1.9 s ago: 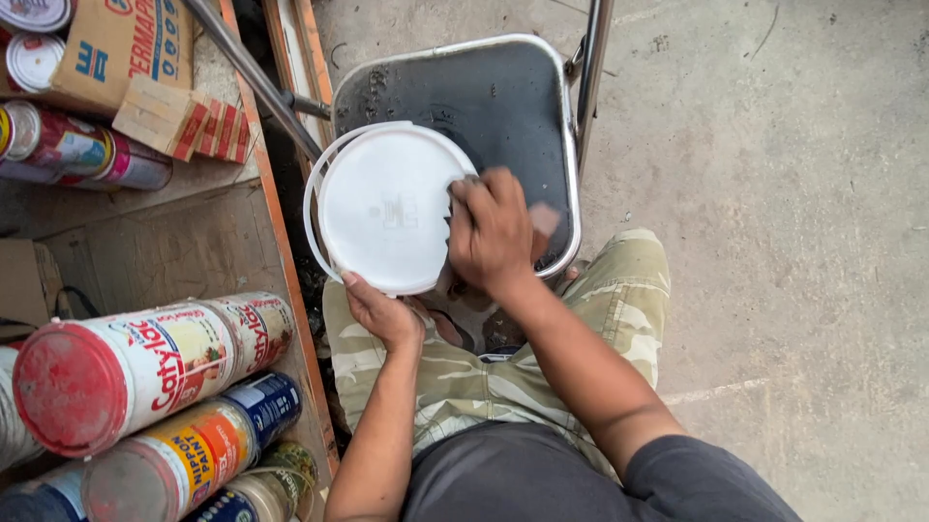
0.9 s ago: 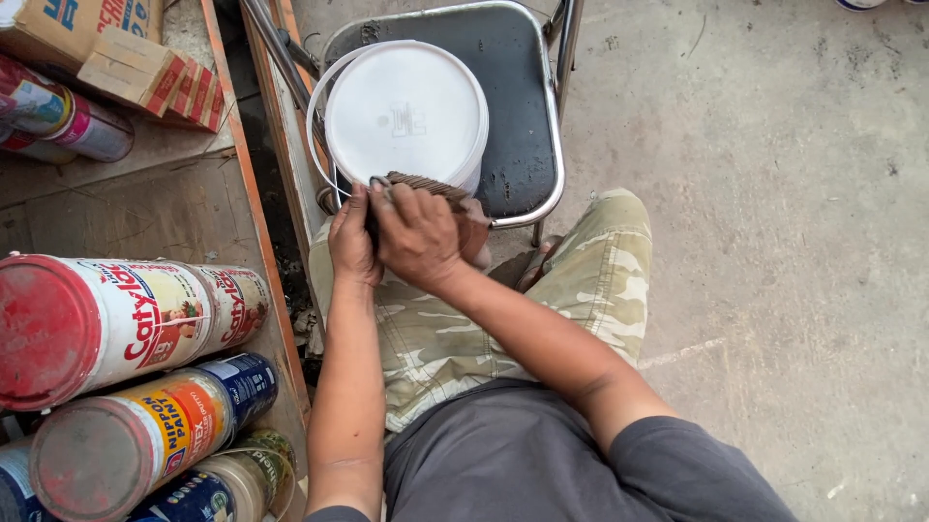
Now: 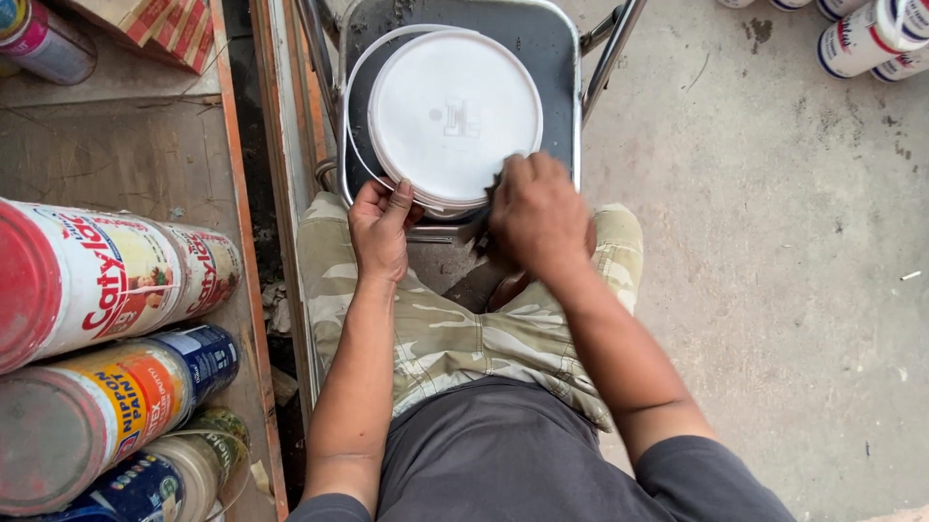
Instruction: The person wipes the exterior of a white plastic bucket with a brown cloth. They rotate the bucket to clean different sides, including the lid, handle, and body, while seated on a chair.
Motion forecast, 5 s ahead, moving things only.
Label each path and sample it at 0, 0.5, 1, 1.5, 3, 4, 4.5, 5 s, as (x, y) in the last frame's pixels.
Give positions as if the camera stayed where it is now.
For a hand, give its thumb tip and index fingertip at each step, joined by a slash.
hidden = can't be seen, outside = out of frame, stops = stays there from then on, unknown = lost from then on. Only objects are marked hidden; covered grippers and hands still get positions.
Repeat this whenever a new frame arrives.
white plastic bucket: (454, 120) (451, 120) (450, 113) (452, 115) (447, 122) (461, 101) stops
brown cloth: (493, 225) (497, 257) (544, 185) (520, 196) (521, 190) (514, 185) (515, 189) (507, 197)
left hand: (406, 179)/(400, 186) (401, 182)/(395, 187) (416, 193)/(403, 194) (439, 209)/(409, 202) (470, 249)/(426, 215) (476, 232)/(468, 204) (480, 230)/(469, 197) (470, 231)/(470, 191)
right hand: (506, 182)/(511, 178) (491, 191)/(500, 189) (606, 150)/(603, 148) (536, 192)/(562, 185) (525, 162)/(546, 163) (493, 183)/(533, 170) (494, 171)/(531, 172) (510, 188)/(558, 183)

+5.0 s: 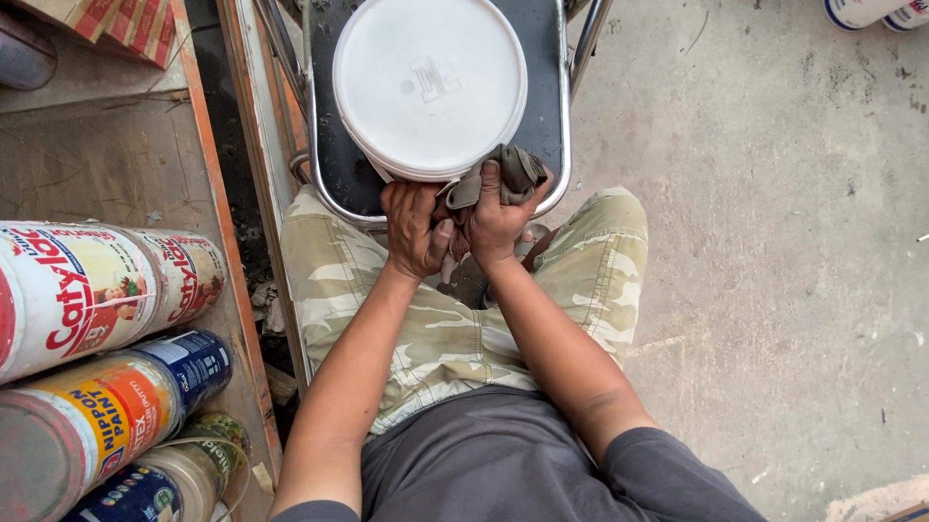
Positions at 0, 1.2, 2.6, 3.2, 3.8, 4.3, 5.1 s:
white plastic bucket: (430, 87) (423, 87) (427, 79) (451, 91) (455, 81) (445, 77) (440, 71)
brown cloth: (491, 183) (515, 137) (497, 168) (509, 180) (535, 149) (552, 117) (499, 169)
left hand: (448, 224)/(447, 180) (460, 231)/(445, 185) (405, 210)/(389, 172) (478, 208)/(462, 206) (484, 202)/(456, 211) (475, 197)/(461, 195) (472, 189)/(458, 178)
right hand: (492, 173)/(545, 164) (531, 93)/(558, 81) (498, 140)/(532, 146) (479, 170)/(522, 162) (540, 116)/(570, 100) (551, 61)/(575, 60) (489, 149)/(515, 147)

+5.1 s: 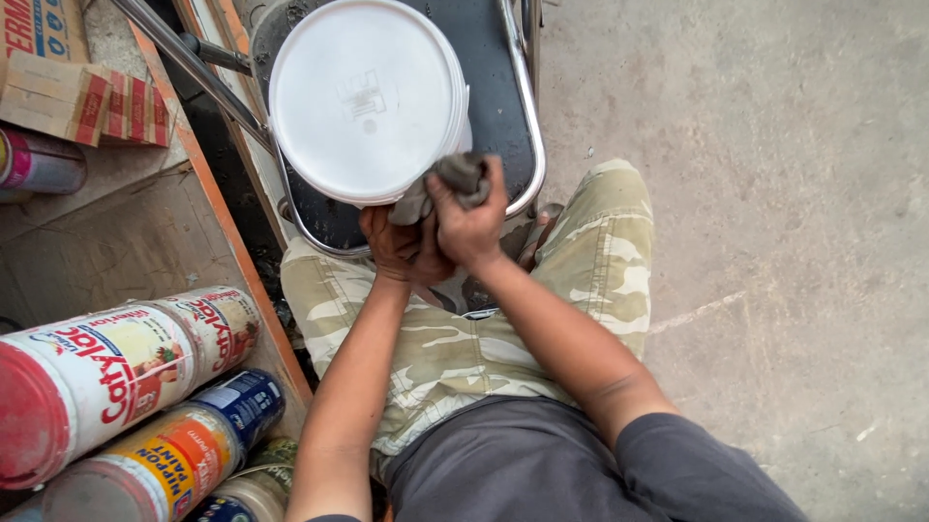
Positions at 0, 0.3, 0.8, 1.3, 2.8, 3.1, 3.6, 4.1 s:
brown cloth: (440, 191) (467, 174) (454, 183) (463, 161) (426, 224) (469, 193) (421, 213) (443, 191)
left hand: (431, 209)/(415, 201) (425, 207)/(420, 209) (433, 208)/(440, 211) (432, 214)/(425, 222) (426, 220)/(416, 208) (365, 219)/(340, 205) (375, 215)/(369, 220) (393, 235)/(405, 216)
right hand: (424, 175)/(453, 165) (465, 127)/(490, 117) (462, 155)/(497, 130) (476, 105)/(498, 93) (418, 208)/(440, 194) (490, 163)/(526, 147) (432, 181)/(461, 166) (463, 154)/(518, 132)

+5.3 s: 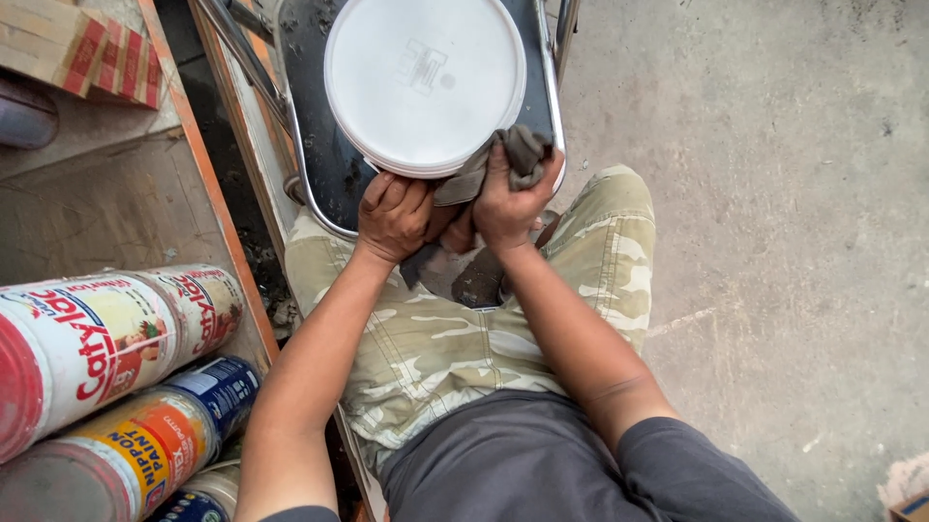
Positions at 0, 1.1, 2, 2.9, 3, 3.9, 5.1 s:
white plastic bucket: (424, 78) (412, 78) (425, 74) (456, 69) (452, 70) (445, 74) (457, 65)
brown cloth: (476, 180) (450, 196) (480, 171) (535, 153) (542, 138) (509, 156) (451, 170)
left hand: (437, 193)/(435, 190) (432, 200)/(425, 191) (438, 207)/(435, 204) (465, 175)/(457, 178) (472, 178)/(467, 181) (473, 201)/(475, 178) (472, 252)/(455, 200)
right hand: (492, 134)/(518, 135) (437, 178)/(469, 175) (499, 130)/(523, 128) (555, 99)/(577, 85) (551, 82)/(570, 78) (515, 121)/(550, 123) (483, 187)/(491, 161)

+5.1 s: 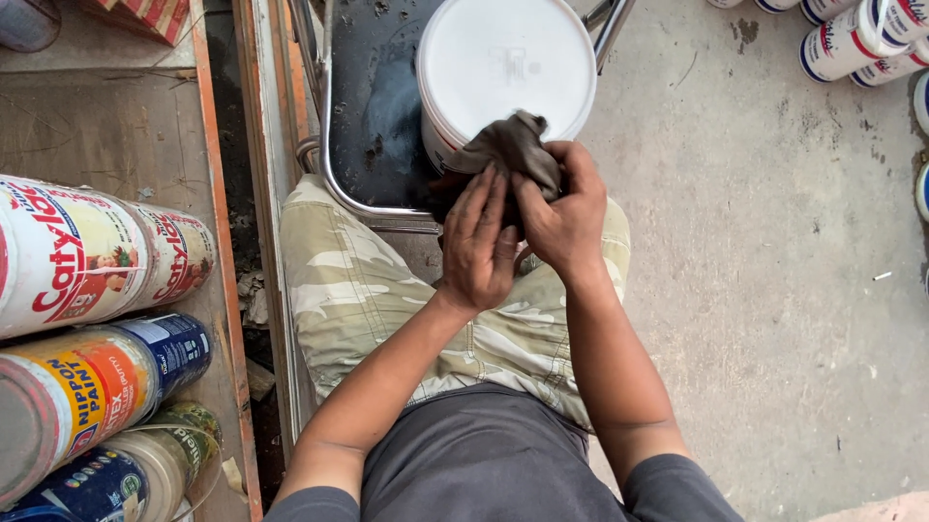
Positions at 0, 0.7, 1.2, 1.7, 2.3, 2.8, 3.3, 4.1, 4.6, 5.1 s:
brown cloth: (505, 152) (514, 169) (514, 166) (496, 169) (493, 166) (519, 174) (463, 155) (443, 137) (448, 131) (540, 188)
left hand: (509, 229)/(505, 178) (530, 218)/(520, 168) (499, 199)/(508, 162) (476, 188)/(496, 160) (495, 196)/(511, 161) (505, 200)/(530, 165) (469, 182)/(461, 137) (445, 150)/(434, 103) (446, 146)/(436, 101) (545, 206)/(539, 170)
right hand: (526, 176)/(540, 154) (521, 208)/(552, 196) (506, 225)/(527, 219) (518, 204)/(530, 190) (513, 223)/(511, 209) (481, 254)/(484, 245) (489, 258)/(484, 247) (480, 263)/(476, 253) (475, 260)/(469, 249) (531, 236)/(538, 215)

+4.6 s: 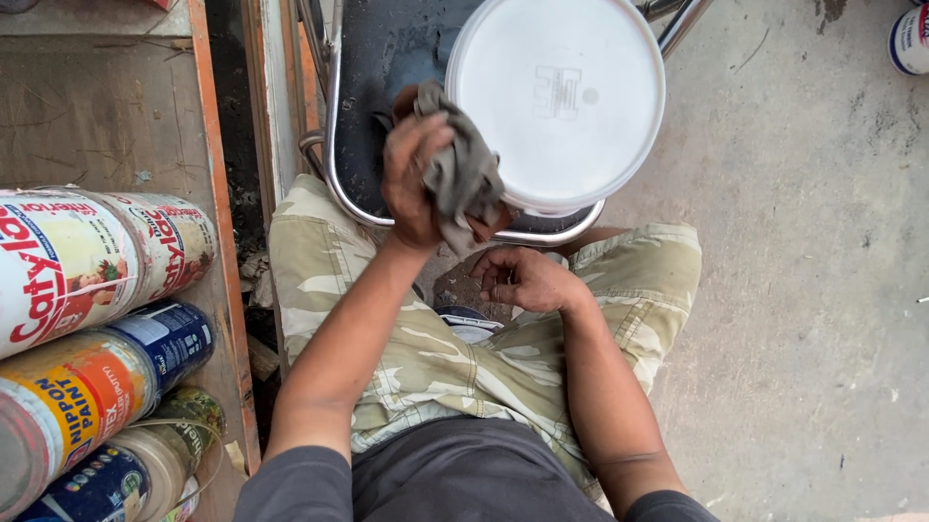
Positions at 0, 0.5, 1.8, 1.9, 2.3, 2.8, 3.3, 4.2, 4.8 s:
white plastic bucket: (556, 99) (556, 99) (556, 99) (556, 99) (528, 114) (535, 114) (538, 106) (504, 126) (494, 113)
brown cloth: (460, 171) (563, 230) (570, 269) (567, 257) (572, 255) (559, 263) (550, 224) (507, 278) (430, 200)
left hand: (456, 192)/(449, 134) (565, 270)/(563, 230) (530, 257)/(522, 247) (525, 250)/(523, 242) (523, 216)/(528, 210) (506, 224)/(525, 224) (496, 221)/(497, 203) (461, 141)/(452, 166) (407, 162)/(422, 139)
right hand: (483, 297)/(478, 282) (548, 270)/(559, 245) (559, 289)/(576, 294) (565, 276)/(579, 282) (574, 261)/(597, 247) (534, 250)/(553, 242) (546, 224)/(569, 199) (519, 269)/(521, 237) (416, 216)/(442, 196)

